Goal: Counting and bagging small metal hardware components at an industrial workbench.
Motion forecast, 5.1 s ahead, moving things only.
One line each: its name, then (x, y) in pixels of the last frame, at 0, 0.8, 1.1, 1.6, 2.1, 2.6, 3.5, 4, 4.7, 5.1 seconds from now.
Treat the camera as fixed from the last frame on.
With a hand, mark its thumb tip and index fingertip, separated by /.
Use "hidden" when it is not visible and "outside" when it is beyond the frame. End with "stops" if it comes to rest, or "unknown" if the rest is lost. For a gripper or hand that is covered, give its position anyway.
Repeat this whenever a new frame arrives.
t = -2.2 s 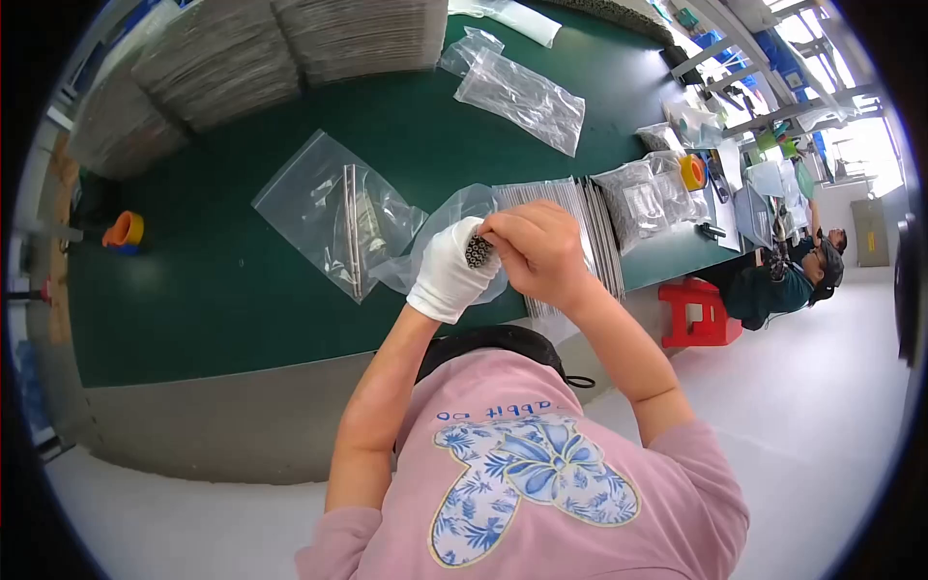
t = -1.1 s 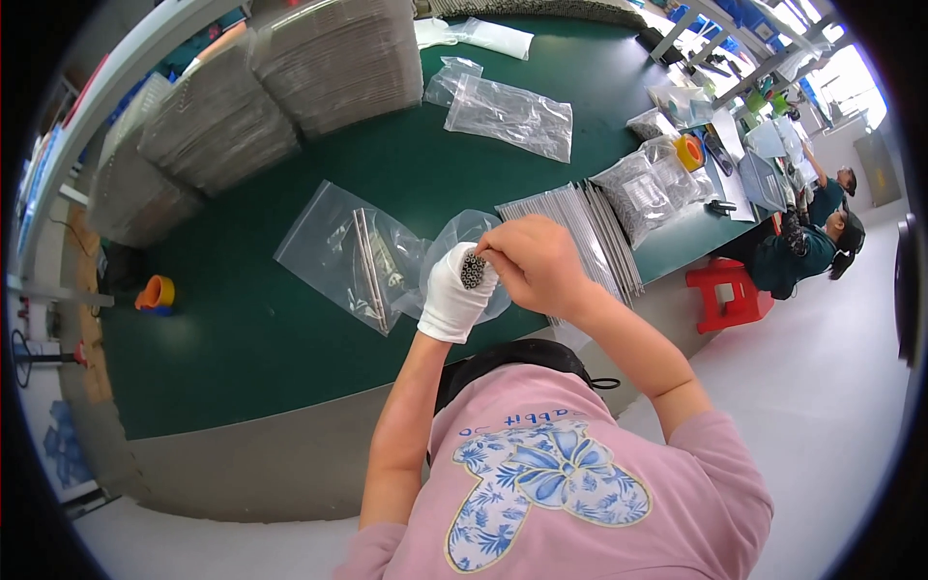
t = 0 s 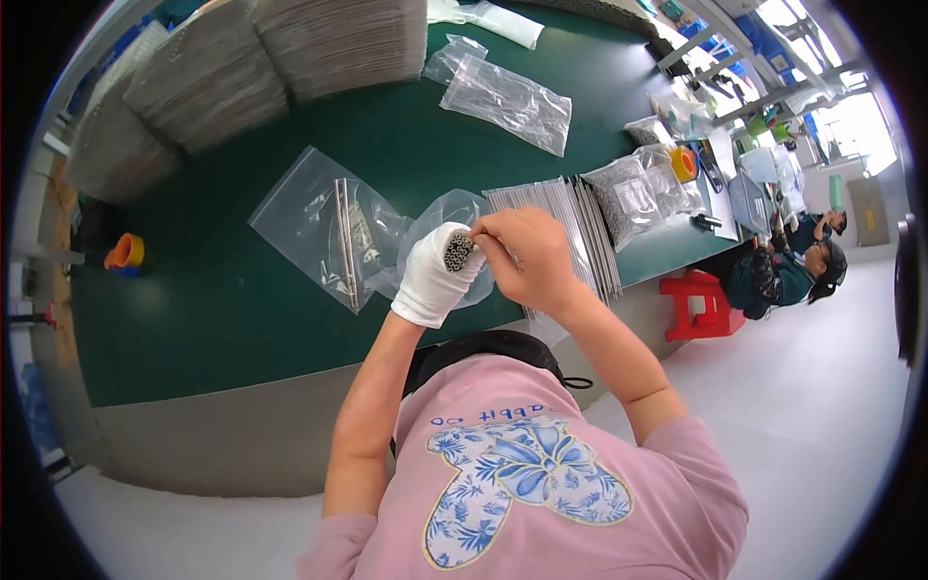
bundle of thin metal tubes: (458, 251) (464, 253) (462, 254) (463, 253) (454, 267) (437, 257) (418, 251) (416, 252) (439, 255) (448, 256)
thin metal tube: hidden hidden hidden hidden (473, 263) (483, 255) (641, 255) (579, 236) hidden hidden
left hand: (483, 247)/(472, 234) (488, 251)/(474, 242) (484, 252)/(472, 241) (484, 254)/(475, 241) (481, 277)/(476, 256) (467, 266)/(462, 257) (444, 249)/(443, 243) (442, 246)/(442, 232) (468, 255)/(463, 246) (475, 256)/(467, 241)
right hand: (481, 239)/(481, 237) (485, 240)/(482, 238) (480, 243)/(477, 241) (484, 247)/(480, 245) (490, 258)/(491, 254) (497, 244)/(497, 242) (706, 293)/(690, 298) (605, 282)/(591, 283) (587, 257)/(579, 258) (480, 251)/(480, 245)

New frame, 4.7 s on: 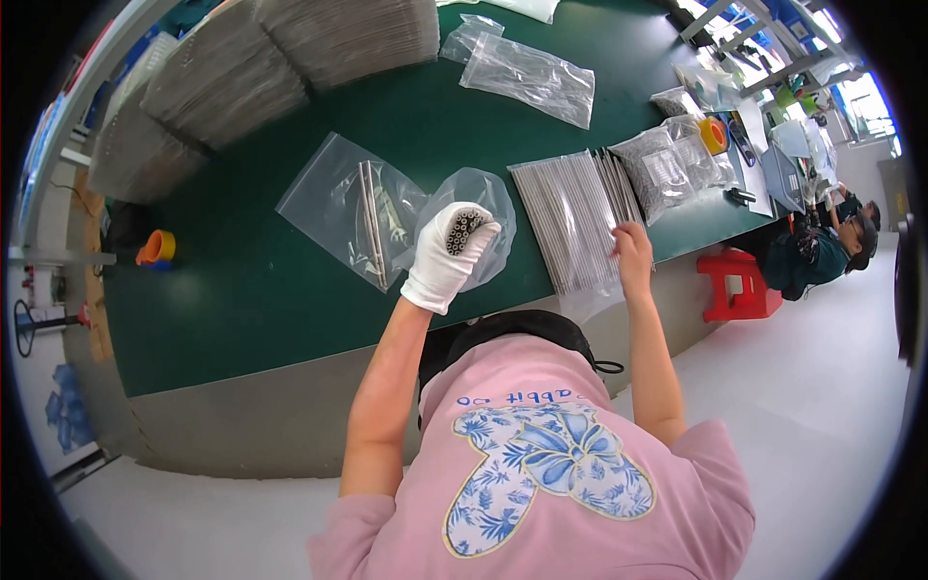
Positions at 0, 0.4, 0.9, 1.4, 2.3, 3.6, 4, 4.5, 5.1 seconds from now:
bundle of thin metal tubes: (463, 231) (472, 231) (472, 237) (474, 240) (483, 229) stops
left hand: (492, 229)/(487, 221) (499, 230)/(490, 215) (496, 236)/(491, 212) (493, 231)/(495, 215) stops
right hand: (617, 231)/(610, 233) (499, 223)/(498, 216) (478, 224)/(472, 218) (479, 230)/(468, 225) (489, 213)/(486, 208) (481, 214)/(478, 210) (490, 218)/(484, 215) (490, 222)/(482, 222) (495, 215)/(490, 212)

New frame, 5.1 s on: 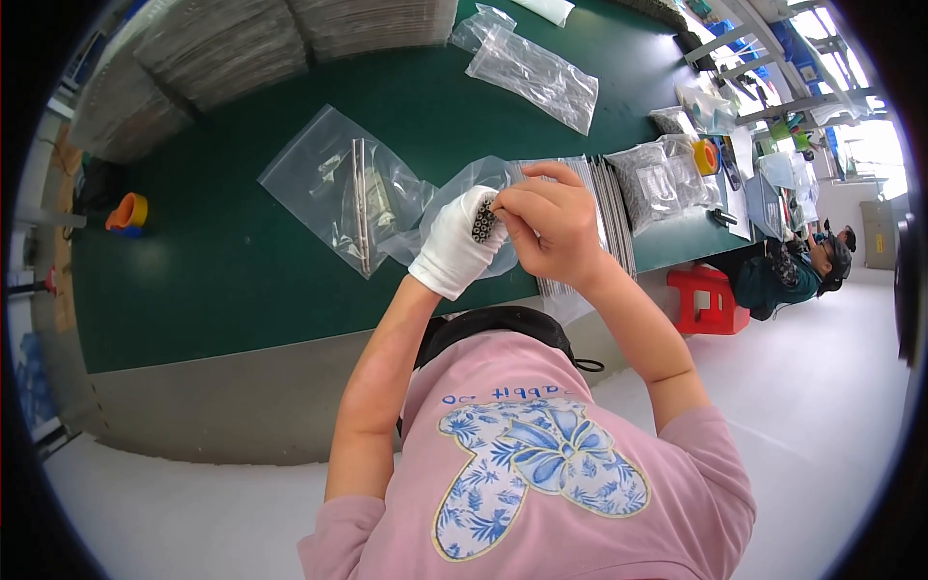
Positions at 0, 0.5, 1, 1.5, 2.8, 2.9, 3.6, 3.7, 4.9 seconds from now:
bundle of thin metal tubes: (483, 220) (485, 215) (477, 211) hidden (426, 210) (425, 211) (417, 211) (414, 210) (464, 229)
thin metal tube: hidden (498, 199) (508, 191) hidden (585, 219) (585, 221) (589, 222) (592, 226) hidden
left hand: (509, 221)/(503, 205) (511, 219)/(505, 200) (507, 197)/(495, 199) (499, 200)/(491, 188) (447, 196)/(443, 188) (446, 196)/(441, 188) (431, 193)/(429, 184) (427, 192)/(424, 182) (485, 229)/(487, 215)
right hand: (506, 210)/(502, 206) (512, 201)/(512, 197) (531, 171)/(528, 170) (497, 186)/(520, 192) (600, 275)/(593, 289) (600, 277)/(593, 291) (597, 283)/(591, 294) (599, 289)/(592, 296) (552, 232)/(559, 223)

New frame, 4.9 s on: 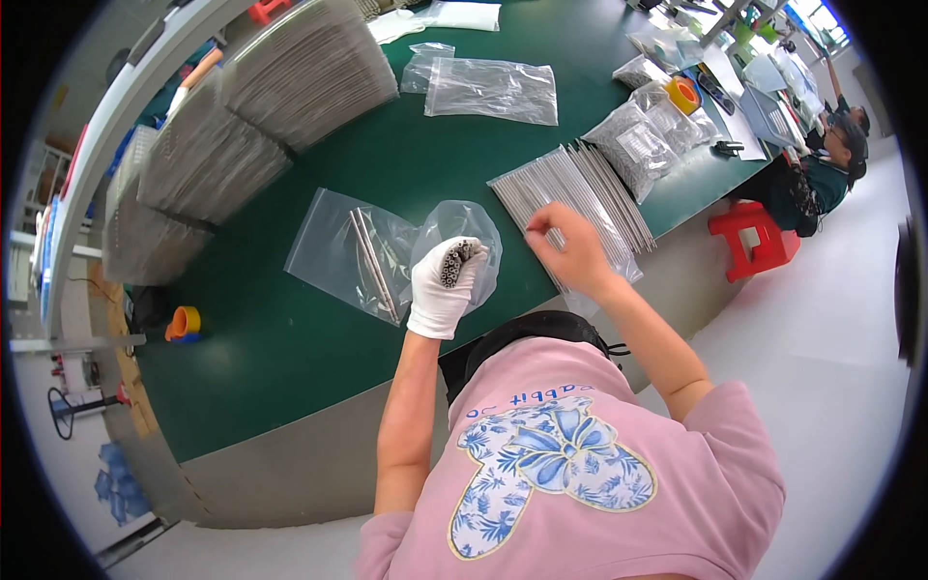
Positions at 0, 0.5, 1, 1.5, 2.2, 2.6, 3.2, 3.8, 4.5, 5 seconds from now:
bundle of thin metal tubes: (455, 262) (449, 255) (466, 255) (475, 260) (477, 257) (476, 257) (477, 250) (478, 247) (475, 248) (475, 236)
left hand: (475, 255)/(471, 243) (478, 247)/(475, 236) (497, 250)/(493, 237) (498, 259)/(499, 240) (498, 256)/(502, 236) (498, 255)/(500, 235) (499, 251)/(496, 233) (495, 248)/(496, 231) (492, 248)/(492, 230) (488, 239)/(482, 231)
right hand: (535, 237)/(539, 227) (476, 307)/(468, 296) (534, 267)/(532, 260) (479, 260)/(471, 254) (479, 264)/(472, 264) (479, 262)/(471, 262) (485, 257)/(479, 254) (481, 251)/(479, 248) (476, 258)/(472, 255) (484, 238)/(473, 237)

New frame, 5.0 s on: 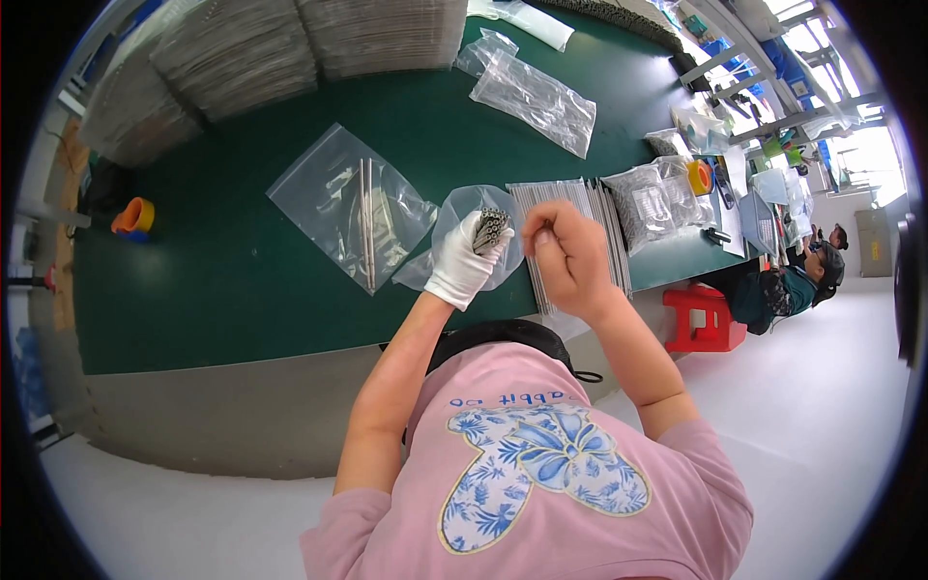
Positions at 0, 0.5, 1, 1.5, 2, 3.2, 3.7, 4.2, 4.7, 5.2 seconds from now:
bundle of thin metal tubes: (489, 231) (484, 234) (481, 237) (466, 232) (450, 226) (465, 251) (484, 252) (486, 248) (489, 239) (485, 240)
thin metal tube: hidden hidden (486, 261) (508, 251) (629, 284) (599, 230) hidden hidden hidden hidden
left hand: (500, 238)/(498, 228) (499, 249)/(498, 236) (496, 246)/(495, 234) (456, 222)/(470, 226) (471, 229)/(470, 219) (494, 251)/(492, 244) (508, 254)/(510, 239) (509, 255)/(514, 238) (510, 253)/(514, 237) (503, 247)/(508, 235)
right hand: (528, 235)/(520, 231) (492, 256)/(505, 247) (497, 271)/(507, 272) (506, 267)/(532, 250) (653, 261)/(666, 274) (621, 275)/(612, 277) (529, 258)/(527, 248) (506, 266)/(506, 257) (505, 262)/(499, 256) (504, 255)/(503, 253)

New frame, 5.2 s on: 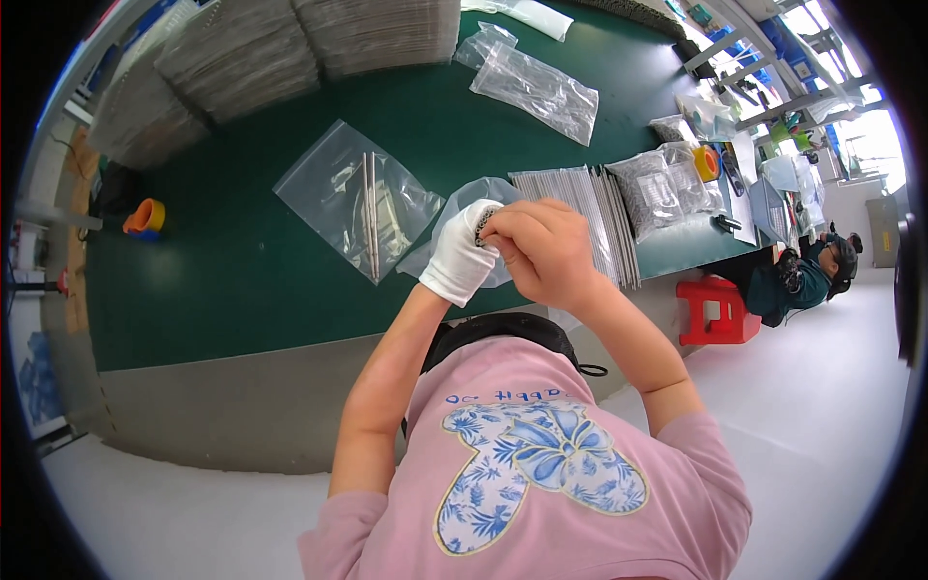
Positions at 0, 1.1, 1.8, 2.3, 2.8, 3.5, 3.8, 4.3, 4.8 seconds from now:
bundle of thin metal tubes: (484, 225) (490, 232) (492, 233) (490, 233) (491, 225) (462, 217) (459, 222) (467, 223) (483, 227)
thin metal tube: hidden hidden hidden (491, 239) (532, 205) (687, 183) (648, 220) (611, 230) hidden
left hand: (503, 232)/(507, 219) (506, 239)/(512, 220) (509, 237)/(514, 221) (509, 236)/(515, 222) (522, 222)/(504, 217) (490, 215)/(483, 209) (482, 211)/(478, 206) (486, 215)/(484, 210) (509, 228)/(505, 219)
right hand: (498, 235)/(495, 232) (510, 239)/(506, 234) (505, 234)/(505, 229) (508, 235)/(505, 230) (551, 194)/(550, 191) (782, 187)/(774, 189) (691, 273)/(681, 274) (626, 278)/(619, 280) (613, 230)/(605, 230)

